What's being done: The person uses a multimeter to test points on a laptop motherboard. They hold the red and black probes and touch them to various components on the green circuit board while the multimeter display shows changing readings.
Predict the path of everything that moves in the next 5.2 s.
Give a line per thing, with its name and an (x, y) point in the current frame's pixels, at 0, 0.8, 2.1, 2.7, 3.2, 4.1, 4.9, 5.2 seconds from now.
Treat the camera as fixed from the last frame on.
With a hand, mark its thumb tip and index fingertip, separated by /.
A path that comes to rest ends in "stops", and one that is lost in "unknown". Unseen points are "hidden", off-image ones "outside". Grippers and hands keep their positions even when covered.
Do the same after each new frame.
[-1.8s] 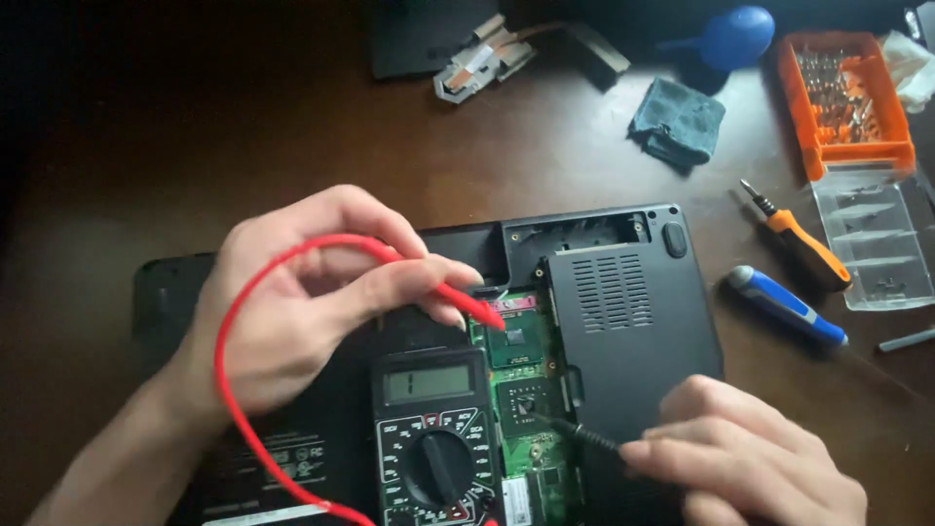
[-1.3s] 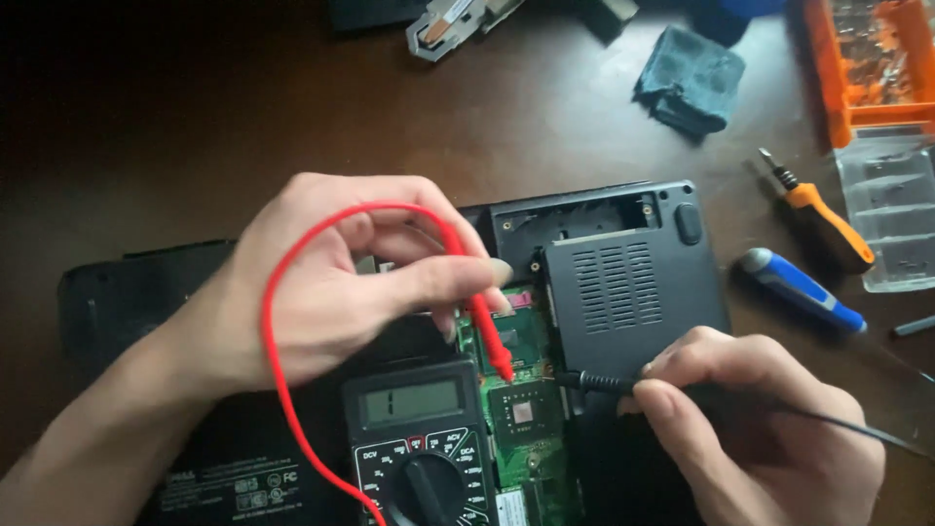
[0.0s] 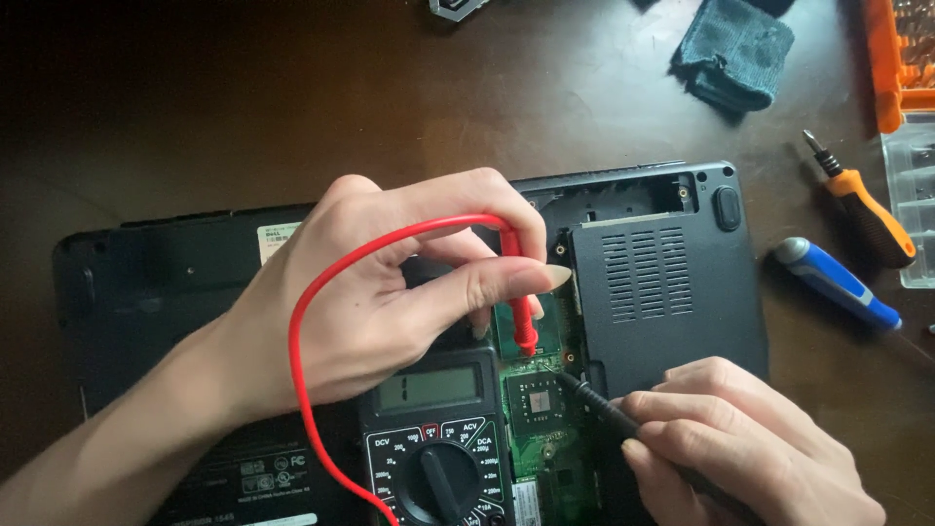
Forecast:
left hand: (551, 278)/(529, 276) (547, 282)/(522, 281) (549, 286)/(534, 293) (556, 290)/(537, 304) stops
right hand: (614, 423)/(632, 447) (611, 449)/(632, 445) (633, 443)/(654, 486) (636, 426)/(659, 475) (636, 426)/(652, 465) (637, 423)/(653, 471) stops

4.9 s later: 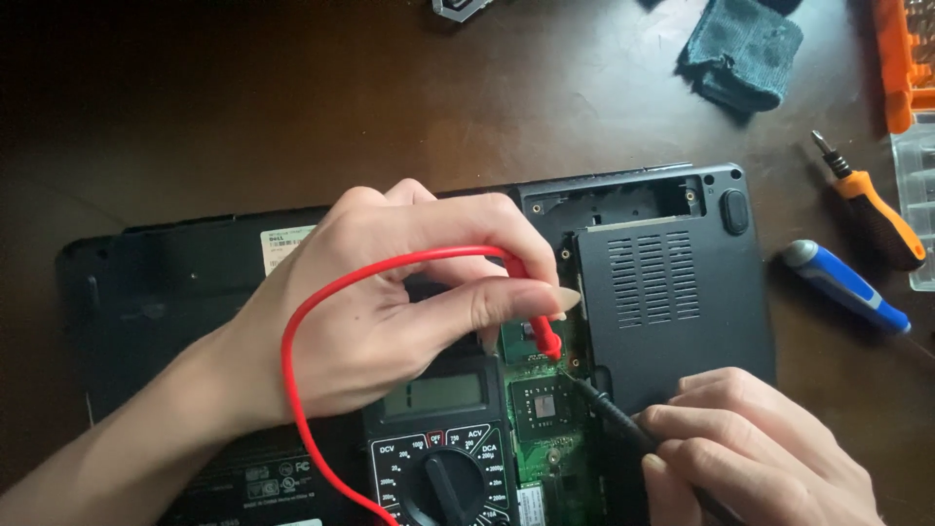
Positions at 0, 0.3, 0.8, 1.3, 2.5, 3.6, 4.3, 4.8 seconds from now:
red multimeter probe: (536, 316) (536, 318) (536, 320) (505, 298) (440, 277) (481, 299) (507, 301) (520, 266)
black multimeter probe: (621, 419) (621, 418) (622, 421) (639, 437) (587, 355) (532, 362) stops
left hand: (562, 304)/(541, 315) (564, 303)/(538, 316) (564, 303)/(538, 316) (514, 265)/(512, 260) (435, 280)/(442, 262) (487, 330)/(477, 314) (529, 292)/(567, 184) (526, 287)/(559, 222)
right hand: (646, 434)/(667, 480) (647, 432)/(663, 480) (644, 434)/(662, 475) (671, 446)/(685, 465) (622, 396)/(623, 378) (545, 428)/(553, 389) (540, 441)/(557, 392) (543, 442)/(561, 398)

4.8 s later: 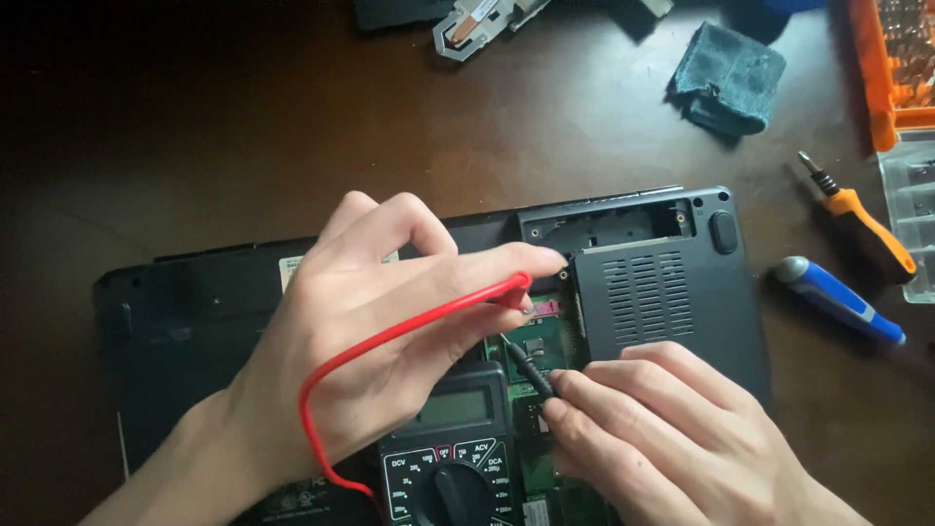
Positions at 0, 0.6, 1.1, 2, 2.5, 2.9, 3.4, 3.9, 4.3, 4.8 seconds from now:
red multimeter probe: (516, 292) (541, 317) (540, 313) (538, 308) (536, 312) (487, 285) (497, 281) (496, 289) (495, 295) (490, 287)
left hand: (522, 311)/(550, 252) (489, 308)/(577, 268) (501, 310)/(574, 264) (519, 323)/(572, 267) (510, 316)/(570, 265) (498, 293)/(515, 233) (510, 294)/(531, 223) (510, 296)/(528, 233) (509, 289)/(525, 237) (505, 300)/(514, 264)
right hand: (545, 454)/(560, 412) (544, 449)/(558, 408) (543, 447)/(556, 402) (546, 446)/(554, 400) (547, 444)/(556, 399) (549, 459)/(565, 417) (547, 443)/(554, 411) (543, 430)/(552, 421) stops

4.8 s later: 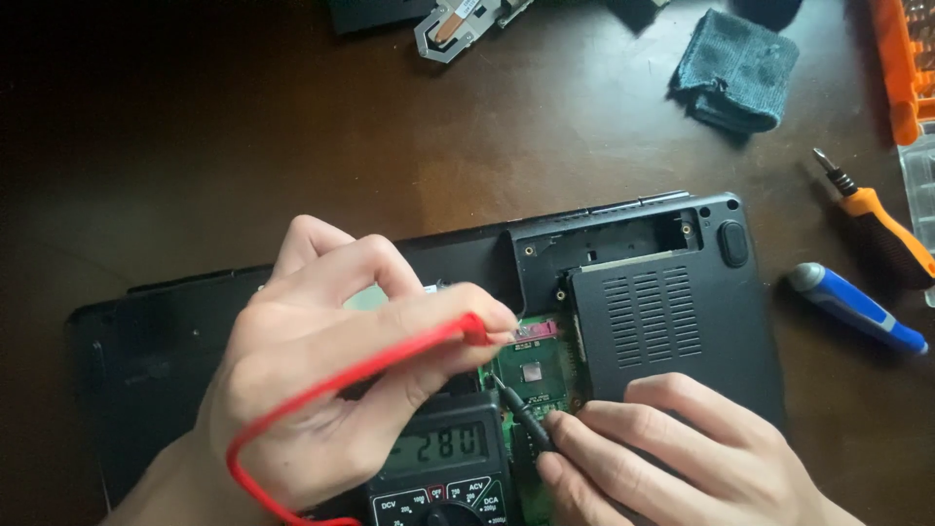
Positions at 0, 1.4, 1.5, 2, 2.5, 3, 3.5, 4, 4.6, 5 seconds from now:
red multimeter probe: (475, 330) (459, 334) (459, 336) (463, 355) (467, 347) (464, 340) (464, 340) (460, 336) (439, 373) (467, 397)
black multimeter probe: (530, 421) (531, 422) (531, 422) (529, 422) (530, 422) (530, 422) (531, 422) (528, 419) (521, 497) (542, 470)
black digital multimeter: (437, 481) (437, 481) (437, 481) (437, 481) (437, 481) (437, 481) (437, 481) (437, 481) (416, 477) (414, 507)
left hand: (492, 345)/(501, 304) (479, 336)/(480, 323) (483, 340)/(481, 318) (486, 352)/(484, 327) (486, 342)/(489, 336) (484, 343)/(487, 336) (484, 342)/(483, 341) (476, 337)/(472, 342) (465, 392)/(453, 367) (489, 420)/(487, 390)
right hand: (540, 464)/(550, 457) (546, 464)/(559, 456) (546, 465)/(559, 457) (543, 464)/(557, 457) (545, 465)/(558, 456) (547, 470)/(550, 453) (544, 470)/(551, 451) (546, 473)/(551, 448) outside/(558, 516) outside/(580, 507)

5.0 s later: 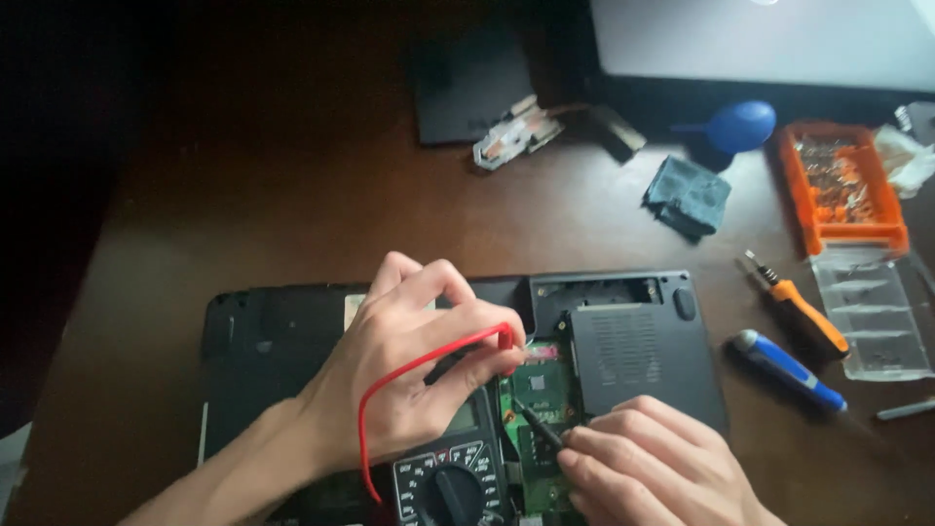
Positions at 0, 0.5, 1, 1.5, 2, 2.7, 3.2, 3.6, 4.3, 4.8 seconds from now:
red multimeter probe: (505, 345) (497, 337) (495, 331) (496, 332) (490, 330) (487, 337) (481, 329) (493, 341) (487, 330) (485, 329)
left hand: (519, 355)/(517, 345) (512, 346)/(500, 353) (508, 337)/(508, 331) (511, 340)/(504, 331) (506, 339)/(500, 333) (504, 345)/(497, 340) (495, 335)/(491, 354) (505, 350)/(503, 326) (503, 343)/(493, 334) (494, 333)/(489, 332)
right hand: (559, 492)/(569, 453) (547, 474)/(550, 448) (542, 466)/(551, 444) (545, 469)/(553, 440) (546, 469)/(549, 448) (540, 477)/(547, 448) (541, 475)/(546, 439) (540, 479)/(546, 447) (540, 476)/(547, 447) (546, 486)/(553, 453)

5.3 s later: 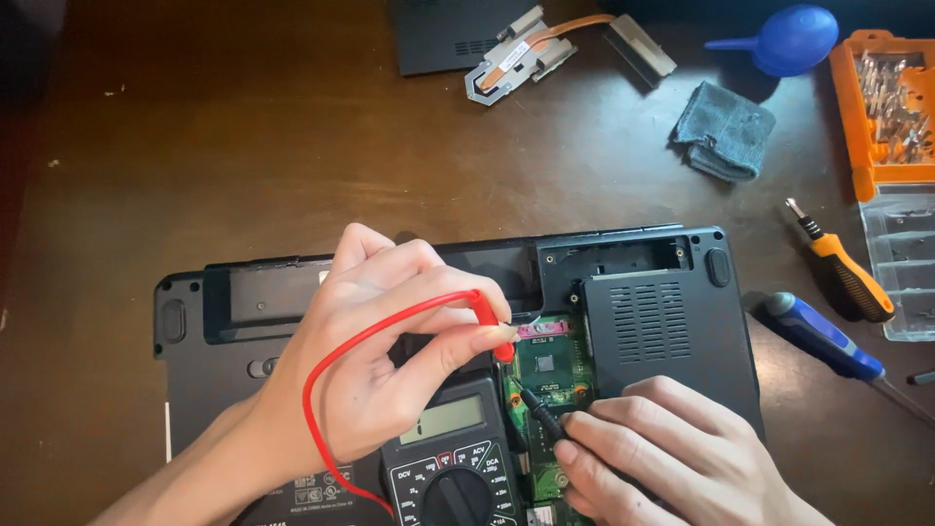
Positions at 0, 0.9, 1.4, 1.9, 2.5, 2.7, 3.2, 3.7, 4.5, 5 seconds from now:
red multimeter probe: (491, 324) (490, 318) (494, 321) (499, 333) (512, 355) (512, 353) (510, 345) (509, 348) (504, 345) (500, 332)
left hand: (502, 331)/(495, 327) (498, 321)/(496, 325) (496, 324)/(502, 322) (501, 329)/(505, 340) (520, 355)/(524, 347) (522, 352)/(526, 349) (518, 340)/(524, 349) (518, 351)/(522, 351) (509, 338)/(520, 343) (506, 330)/(513, 336)
right hand: (549, 483)/(560, 454) (551, 479)/(564, 455) (549, 480)/(563, 454) (552, 485)/(571, 457) (567, 483)/(574, 457) (566, 479)/(574, 457) (560, 477)/(573, 454) (558, 480)/(574, 456) (565, 475)/(581, 442) (566, 473)/(575, 442)

